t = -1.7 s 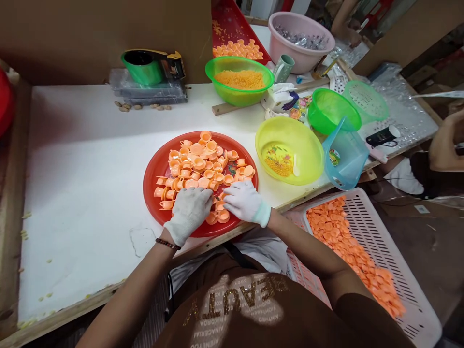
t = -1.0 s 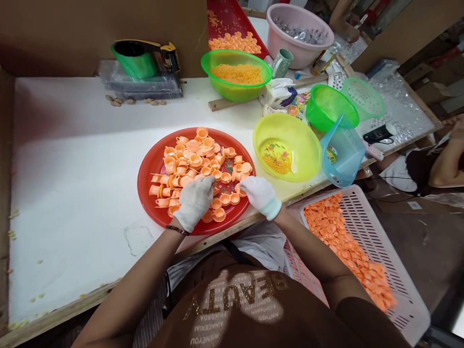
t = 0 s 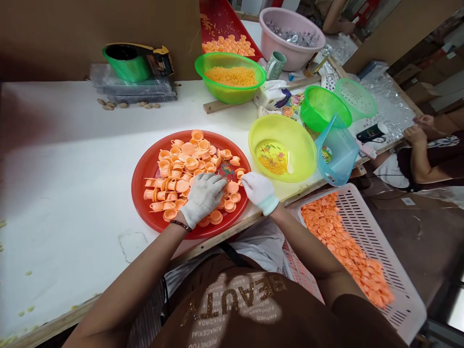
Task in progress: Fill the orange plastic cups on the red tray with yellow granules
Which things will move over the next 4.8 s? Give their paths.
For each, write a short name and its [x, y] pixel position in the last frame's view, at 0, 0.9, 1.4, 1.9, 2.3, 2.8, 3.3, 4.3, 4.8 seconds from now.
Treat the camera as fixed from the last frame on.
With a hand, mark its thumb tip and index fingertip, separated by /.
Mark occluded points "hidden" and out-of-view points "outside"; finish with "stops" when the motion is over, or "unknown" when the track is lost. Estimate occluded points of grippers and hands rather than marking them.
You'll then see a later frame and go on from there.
left hand: [224, 188]/[228, 184] [224, 183]/[226, 183] [235, 186]/[233, 188] [229, 183]/[227, 185] [230, 177]/[226, 183] [209, 168]/[208, 175] unknown
right hand: [242, 179]/[240, 178] [237, 177]/[235, 177] [242, 175]/[238, 173] [242, 169]/[237, 170] [233, 160]/[232, 161] [238, 167]/[234, 169] [235, 165]/[231, 166] [229, 159]/[226, 163] [221, 170]/[217, 171]

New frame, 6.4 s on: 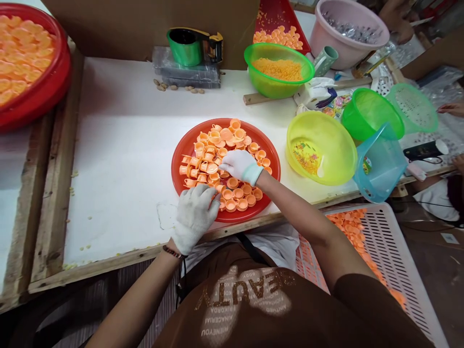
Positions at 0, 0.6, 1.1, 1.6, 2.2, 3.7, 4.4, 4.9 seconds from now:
left hand: [217, 195]/[214, 196] [226, 179]/[224, 177] [243, 169]/[238, 159] [243, 150]/[243, 148] [237, 150]/[239, 150] [187, 120]/[189, 130] [209, 132]/[209, 127] [205, 129]/[210, 129]
right hand: [218, 167]/[226, 170] [238, 173]/[231, 174] [257, 157]/[251, 156] [255, 152]/[251, 153] [246, 142]/[249, 135] [233, 132]/[239, 133] [234, 140]/[227, 140] [217, 129]/[218, 129]

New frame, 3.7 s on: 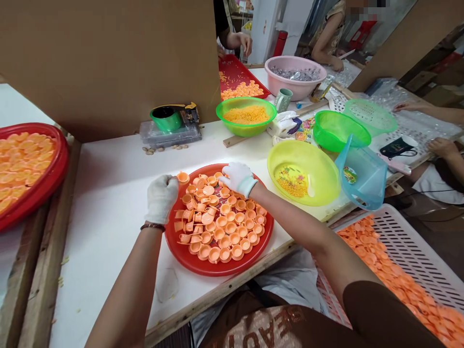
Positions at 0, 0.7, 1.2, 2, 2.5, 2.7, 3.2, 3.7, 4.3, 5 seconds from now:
left hand: [176, 179]/[180, 186] [198, 183]/[198, 178] [195, 181]/[200, 179] [186, 197]/[183, 197] [183, 204]/[186, 203] [184, 205]/[184, 200] [185, 208]/[184, 213] [190, 218]/[192, 218] [190, 212]/[187, 217] [192, 201]/[199, 200]
right hand: [220, 178]/[226, 175] [223, 183]/[217, 184] [206, 178]/[207, 177] [211, 186]/[215, 189] [209, 193]/[205, 195] [203, 201]/[203, 200] [206, 198]/[204, 201] [215, 206]/[223, 209] [210, 212]/[214, 217] [208, 211]/[210, 214]

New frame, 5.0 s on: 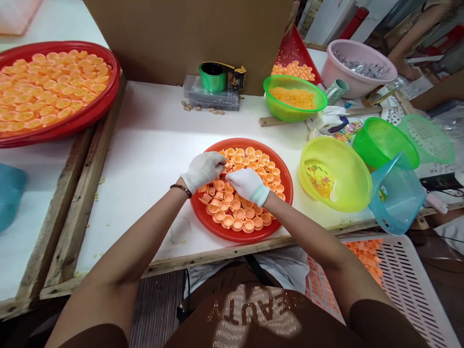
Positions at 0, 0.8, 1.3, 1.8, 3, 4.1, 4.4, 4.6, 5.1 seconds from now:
small orange plastic cup: hidden [221, 189] [296, 209] [301, 219] hidden hidden [303, 216] [300, 219] [217, 180]
left hand: [219, 165]/[225, 167] [206, 198]/[208, 195] [200, 199]/[202, 195] [218, 187]/[220, 186] [210, 196]/[209, 194] [237, 197]/[236, 177] [243, 244]/[247, 216] [232, 217]/[227, 191] [218, 215]/[212, 198]
right hand: [231, 179]/[230, 183] [222, 187]/[223, 190] [302, 205]/[295, 203] [246, 204]/[238, 203] [236, 166]/[232, 172] [256, 195]/[255, 178] [301, 216]/[298, 212] [299, 221]/[296, 217] [213, 186]/[209, 182]

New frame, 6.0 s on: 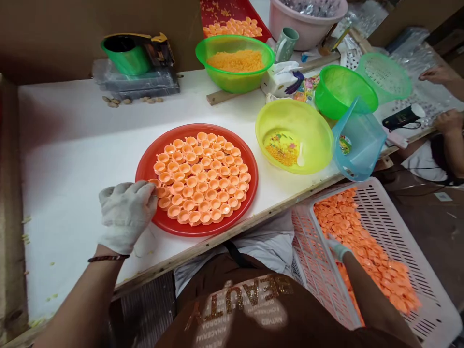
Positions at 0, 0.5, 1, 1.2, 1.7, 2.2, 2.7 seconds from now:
small orange plastic cup: hidden hidden hidden [322, 200] [192, 164] hidden hidden
left hand: [157, 189]/[155, 189] [154, 192]/[155, 190] [179, 186]/[176, 173] [201, 187]/[200, 169] [200, 187]/[199, 174] [197, 190]/[195, 177] [197, 192]/[192, 177]

